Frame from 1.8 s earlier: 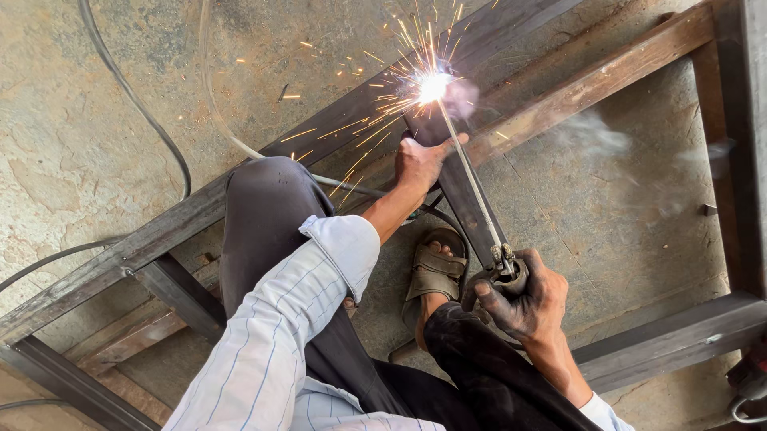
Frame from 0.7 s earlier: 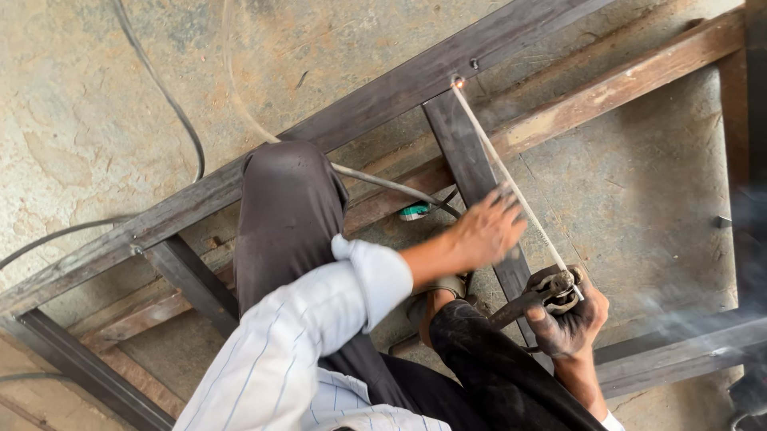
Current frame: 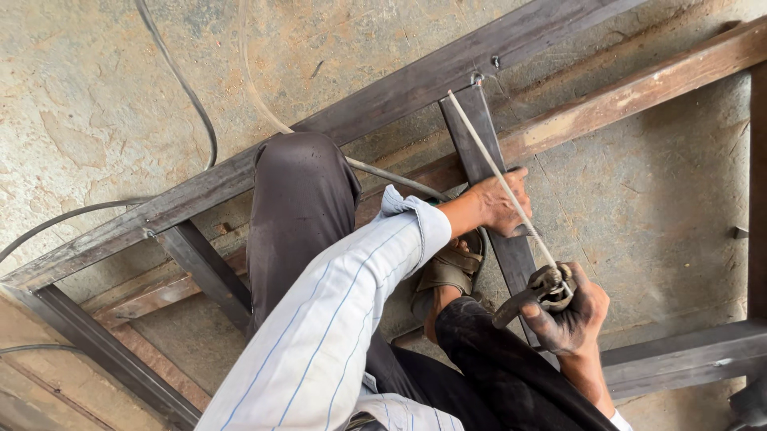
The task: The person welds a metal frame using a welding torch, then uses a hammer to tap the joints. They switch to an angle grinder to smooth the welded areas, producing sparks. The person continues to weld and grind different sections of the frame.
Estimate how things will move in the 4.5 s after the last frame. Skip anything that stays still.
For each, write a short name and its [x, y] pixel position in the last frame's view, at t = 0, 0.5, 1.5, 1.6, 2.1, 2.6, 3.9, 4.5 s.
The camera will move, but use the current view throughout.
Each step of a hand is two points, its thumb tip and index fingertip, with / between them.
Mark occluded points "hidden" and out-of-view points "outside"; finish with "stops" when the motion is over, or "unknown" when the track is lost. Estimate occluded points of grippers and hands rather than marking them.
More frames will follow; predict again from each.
welding electrode holder with rod: [551, 287] [540, 284] [534, 278] [535, 278] [542, 277] [649, 255] [602, 269] [602, 269]
left hand: [516, 223]/[505, 216] [516, 218]/[503, 217] [516, 218]/[503, 217] [518, 218]/[505, 217] [525, 214]/[511, 215] [534, 229]/[514, 216] [504, 196]/[489, 166] [409, 191]/[431, 173]
right hand: [520, 300]/[543, 277] [508, 299]/[538, 270] [502, 292]/[531, 265] [502, 292]/[531, 264] [519, 292]/[541, 265] [615, 250]/[649, 264] [420, 301]/[440, 308] [440, 303]/[451, 309]

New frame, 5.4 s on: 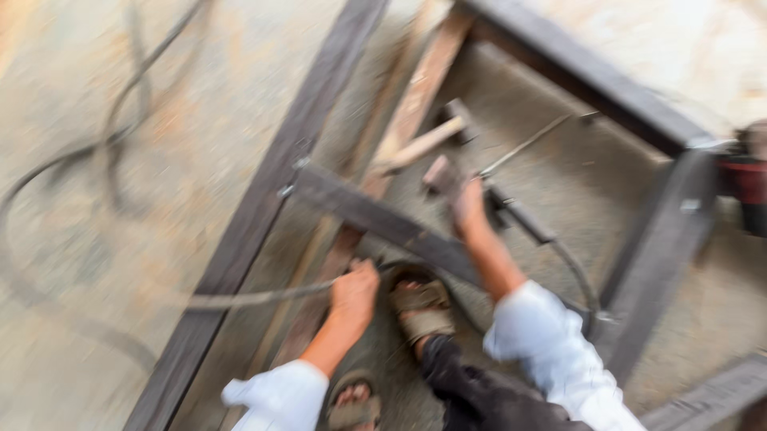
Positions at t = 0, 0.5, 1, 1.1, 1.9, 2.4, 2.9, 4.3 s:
grey welding cable: [288, 293] [423, 279] [382, 120] [379, 120] [396, 210] stops
green and white tape measure: hidden hidden [507, 276] [653, 283] [410, 254] [421, 377] outside hidden
left hand: [365, 275]/[367, 266] [353, 270]/[356, 249] [294, 172]/[281, 131] [293, 202]/[282, 159] [450, 219]/[448, 208] [415, 318]/[434, 307] outside outside
right hand: [442, 157]/[431, 155] [387, 322]/[382, 292] [500, 294]/[504, 250] [612, 312]/[658, 269] [423, 289]/[422, 214] [413, 404]/[417, 332] outside outside

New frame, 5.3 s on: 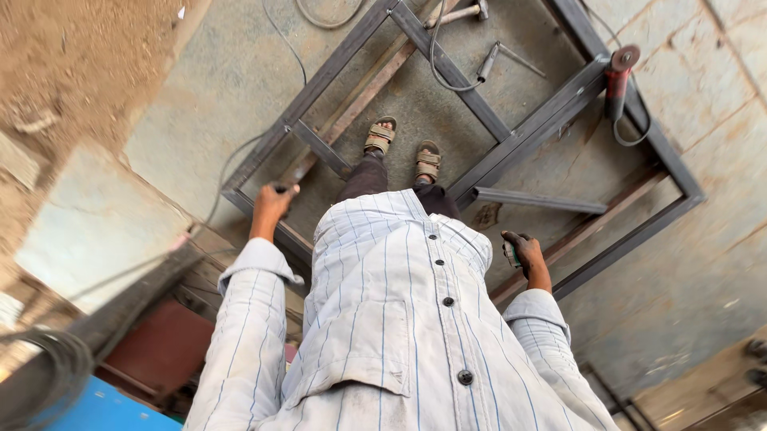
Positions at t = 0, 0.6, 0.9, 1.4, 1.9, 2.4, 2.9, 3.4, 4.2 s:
green and white tape measure: [512, 251] [450, 301] [457, 305] [498, 304] [489, 302] [515, 301] [488, 195] [341, 171] [319, 111]
small dark welding glass: [282, 188] [296, 133] [317, 130] [335, 202] [341, 187] [490, 184] [538, 251] [527, 273] [682, 197]
left hand: [304, 181]/[291, 190] [322, 137]/[304, 141] [345, 134]/[326, 137] [366, 199]/[345, 199] [371, 191]/[350, 190] [526, 208]/[499, 192] [531, 185]/[511, 185] [378, 142]/[368, 151] [358, 102]/[345, 113]
right hand: [500, 228]/[502, 236] [451, 274]/[446, 280] [460, 275]/[456, 279] [497, 275]/[493, 284] [493, 276]/[485, 285] [541, 280]/[523, 278] [534, 238]/[540, 235] [523, 256]/[523, 261] [688, 166]/[677, 178]

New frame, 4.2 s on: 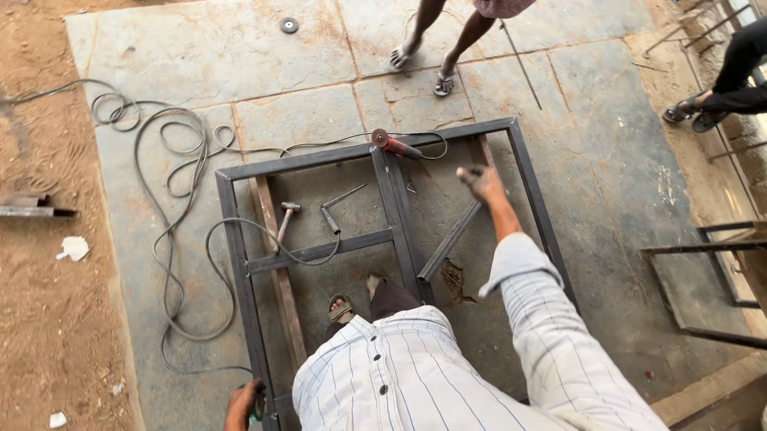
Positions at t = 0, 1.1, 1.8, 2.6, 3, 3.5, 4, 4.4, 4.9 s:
green and white tape measure: [256, 405] [310, 316] [301, 207] [365, 239] [356, 238] [357, 230] [358, 221] stops
curved beige metal lever with thin rod: hidden [431, 26] [386, 181] [390, 217] [392, 220] [397, 212] stops
small dark welding glass: [472, 174] hidden [442, 178] [412, 207] [426, 216] [440, 226] [436, 223] [433, 221] [430, 219]
left hand: [272, 365]/[275, 379] [319, 260]/[310, 287] [310, 181]/[311, 189] [379, 233]/[368, 231] [370, 239]/[361, 233] [377, 212]/[372, 201] [391, 223]/[381, 227] [389, 234]/[381, 236] [387, 237]/[378, 241]
right hand: [449, 165]/[459, 169] [410, 33]/[414, 39] [432, 185]/[434, 176] [400, 203]/[405, 194] [413, 218]/[419, 203] [431, 217]/[440, 215] [443, 201]/[436, 207] [440, 204]/[436, 208] [435, 202]/[432, 207]

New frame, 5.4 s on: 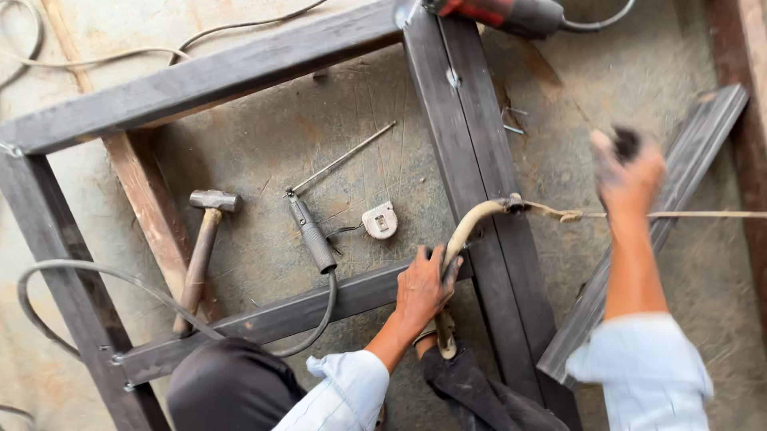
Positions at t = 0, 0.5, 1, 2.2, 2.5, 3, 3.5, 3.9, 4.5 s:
red and grey angle grinder: [497, 10] outside [367, 140] [645, 343] [624, 331] [627, 333] [627, 338] [622, 336] [627, 330]
left hand: [460, 263]/[444, 247] [460, 274]/[446, 252] [382, 219]/[335, 181] [562, 404]/[550, 325] [539, 395]/[552, 317] [516, 368]/[544, 324] stops
right hand: [585, 130]/[613, 118] [457, 21]/outside [409, 131]/[394, 105] [671, 350]/[645, 314] [650, 333]/[614, 298] [644, 330]/[614, 308] [642, 333]/[610, 315] [639, 333]/[609, 314] [639, 325]/[610, 311]

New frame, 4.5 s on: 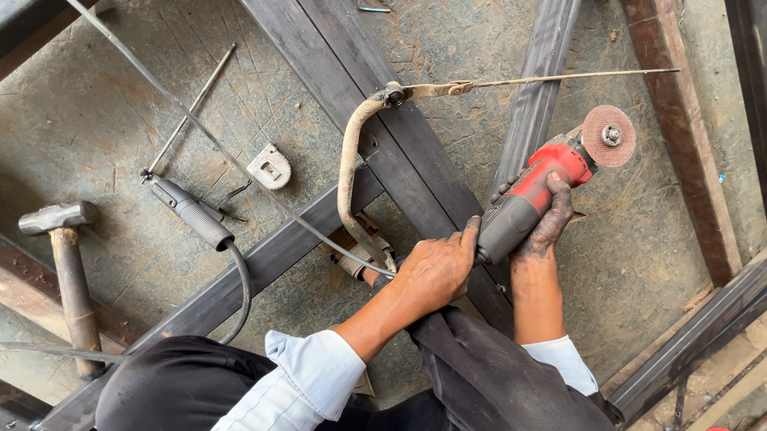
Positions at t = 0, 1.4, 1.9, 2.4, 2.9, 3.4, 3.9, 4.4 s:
red and grey angle grinder: [543, 187] [502, 156] [502, 154] [529, 180] [553, 171] [556, 173] [510, 165] [503, 159]
left hand: [458, 265]/[468, 214] [366, 151]/[347, 167] [367, 151]/[347, 168] [411, 199]/[406, 164] [515, 270]/[532, 242] [482, 261]/[502, 228] [361, 158]/[337, 173] [363, 160]/[341, 171]
right hand: [552, 178]/[527, 174] [475, 168]/[514, 148] [474, 166]/[513, 148] [521, 168]/[528, 151] [557, 163]/[540, 166] [550, 163]/[546, 159] [487, 175]/[519, 155] [478, 173]/[515, 151]

